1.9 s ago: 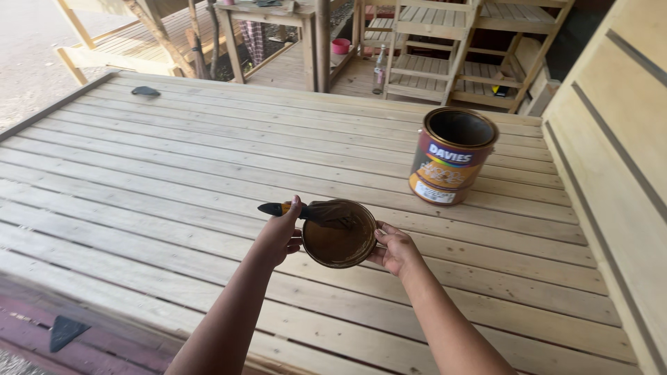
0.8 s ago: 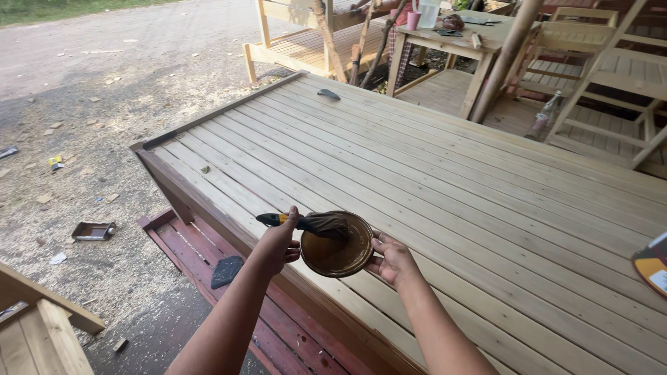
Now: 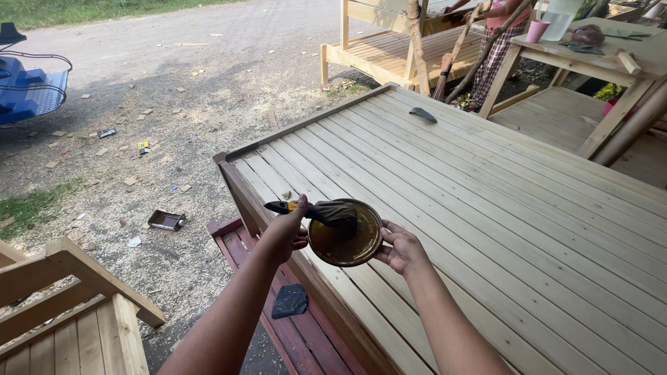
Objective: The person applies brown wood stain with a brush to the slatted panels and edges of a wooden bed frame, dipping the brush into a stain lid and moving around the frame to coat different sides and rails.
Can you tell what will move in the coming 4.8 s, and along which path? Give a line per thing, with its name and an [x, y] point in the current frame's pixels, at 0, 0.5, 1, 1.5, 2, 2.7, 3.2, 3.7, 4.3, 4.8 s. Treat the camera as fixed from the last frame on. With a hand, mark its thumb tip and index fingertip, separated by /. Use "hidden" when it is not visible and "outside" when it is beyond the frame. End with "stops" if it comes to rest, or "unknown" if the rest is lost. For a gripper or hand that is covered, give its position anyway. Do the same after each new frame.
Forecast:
paintbrush with black and yellow handle: [311, 211] [274, 192] [257, 172] [235, 159] [207, 162] [186, 194] [187, 205] [199, 219] [220, 231] [242, 240]
round metal stain can lid: [345, 233] [302, 207] [275, 185] [254, 168] [221, 174] [206, 202] [209, 214] [221, 230] [238, 241] [257, 251]
left hand: [304, 196]/[308, 218] [267, 177]/[273, 198] [248, 157]/[255, 179] [225, 147]/[233, 168] [196, 148]/[207, 167] [175, 183]/[188, 201] [174, 195]/[187, 213] [189, 209]/[199, 225] [215, 219]/[223, 233] [239, 227]/[243, 237]
right hand: [385, 230]/[379, 223] [344, 210]/[341, 205] [317, 193]/[317, 187] [296, 176]/[296, 171] [266, 185]/[266, 180] [249, 208]/[250, 202] [249, 215]/[247, 210] [258, 230]/[257, 225] [272, 240]/[272, 234] [289, 247]/[288, 242]

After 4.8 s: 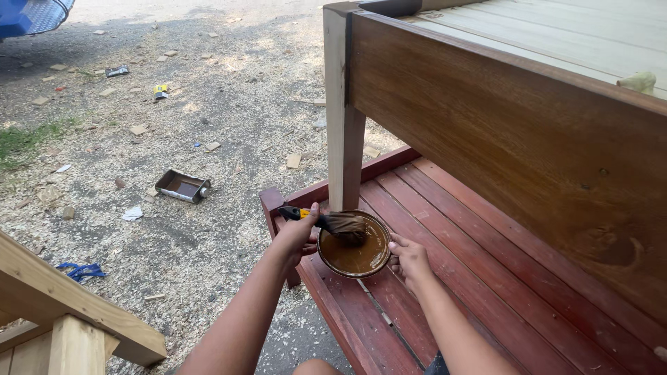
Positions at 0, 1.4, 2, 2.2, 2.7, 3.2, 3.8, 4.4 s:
paintbrush with black and yellow handle: [322, 220] [359, 258] [360, 254] [362, 251] [349, 245] [363, 248] [372, 252] [360, 245]
round metal stain can lid: [353, 245] [377, 279] stops
left hand: [322, 195]/[320, 215] [359, 259]/[364, 251] [364, 261]/[365, 253] [368, 258]/[368, 247] [353, 242]/[350, 238] [371, 242]/[361, 243] [382, 246]/[367, 251] [355, 233]/[352, 239]
right hand: [389, 242]/[384, 233] [413, 274]/[417, 260] [413, 275]/[416, 260] [416, 274]/[416, 259] [417, 275]/[415, 257] [417, 276]/[415, 257] [416, 278]/[414, 257] [422, 258]/[422, 239]

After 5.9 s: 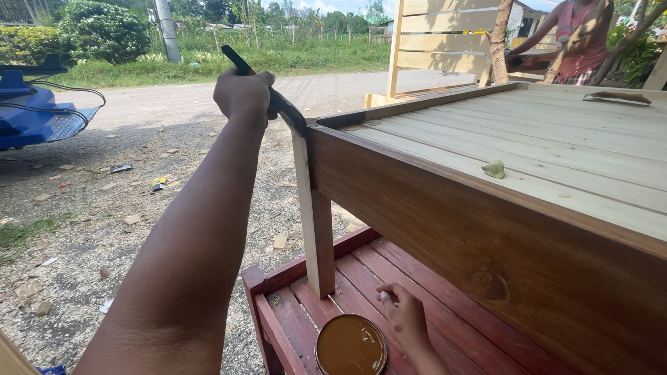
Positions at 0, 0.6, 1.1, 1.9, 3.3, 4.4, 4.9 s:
paintbrush with black and yellow handle: [270, 95] [246, 132] [279, 245] [357, 315] [322, 327] [278, 119] [356, 139]
left hand: [282, 47]/[263, 52] [232, 90]/[224, 112] [269, 227]/[274, 238] [363, 308]/[354, 308] [319, 315]/[318, 320] [263, 105]/[276, 118] [359, 125]/[357, 135]
right hand: [383, 291]/[379, 290] [366, 291]/[362, 289] [375, 282]/[370, 280] [406, 309]/[405, 306] [408, 307]/[409, 299] [367, 179]/[367, 183] [403, 240]/[437, 222]

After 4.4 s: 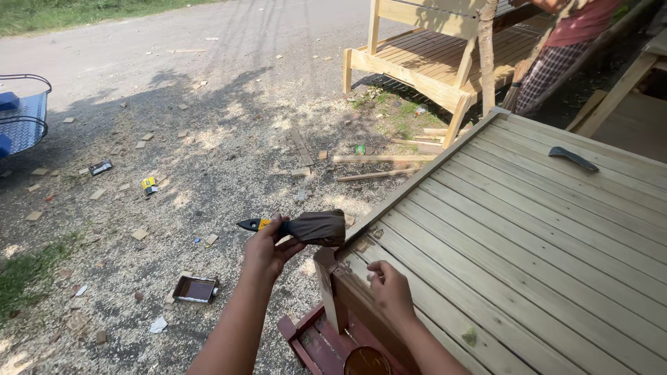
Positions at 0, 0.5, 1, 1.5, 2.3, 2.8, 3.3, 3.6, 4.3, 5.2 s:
paintbrush with black and yellow handle: [292, 227] [357, 218] [376, 239] [390, 250] [409, 257] [386, 284] [402, 276] [419, 259] [446, 235] [500, 185]
left hand: [277, 217]/[289, 222] [359, 204]/[357, 210] [384, 228]/[380, 233] [393, 252]/[396, 253] [415, 262]/[413, 260] [394, 287]/[391, 285] [413, 279]/[406, 275] [428, 262]/[420, 258] [457, 236]/[449, 235] [511, 185]/[502, 184]
right hand: [373, 276]/[371, 272] [399, 297]/[424, 276] [414, 321]/[433, 282] [417, 332]/[443, 309] [358, 333]/[378, 339] [348, 354]/[367, 362] [351, 323]/[366, 332] [346, 306]/[359, 315] [379, 289]/[394, 299] [441, 225]/[456, 232]

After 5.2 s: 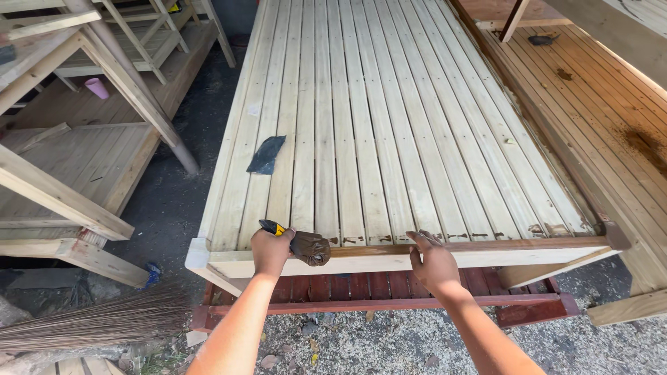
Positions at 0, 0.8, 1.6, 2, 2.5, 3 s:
paintbrush with black and yellow handle: [295, 241] [188, 245] [184, 259] [191, 276] [212, 249] [304, 261]
left hand: [294, 228]/[290, 242] [188, 231]/[183, 246] [189, 264]/[188, 254] [200, 287]/[196, 277] [222, 256]/[216, 242] [322, 273]/[321, 263]
right hand: [413, 248]/[409, 231] [337, 237]/[333, 223] [312, 234]/[307, 220] [314, 235]/[310, 221] [331, 238]/[326, 224] [406, 232]/[402, 218]

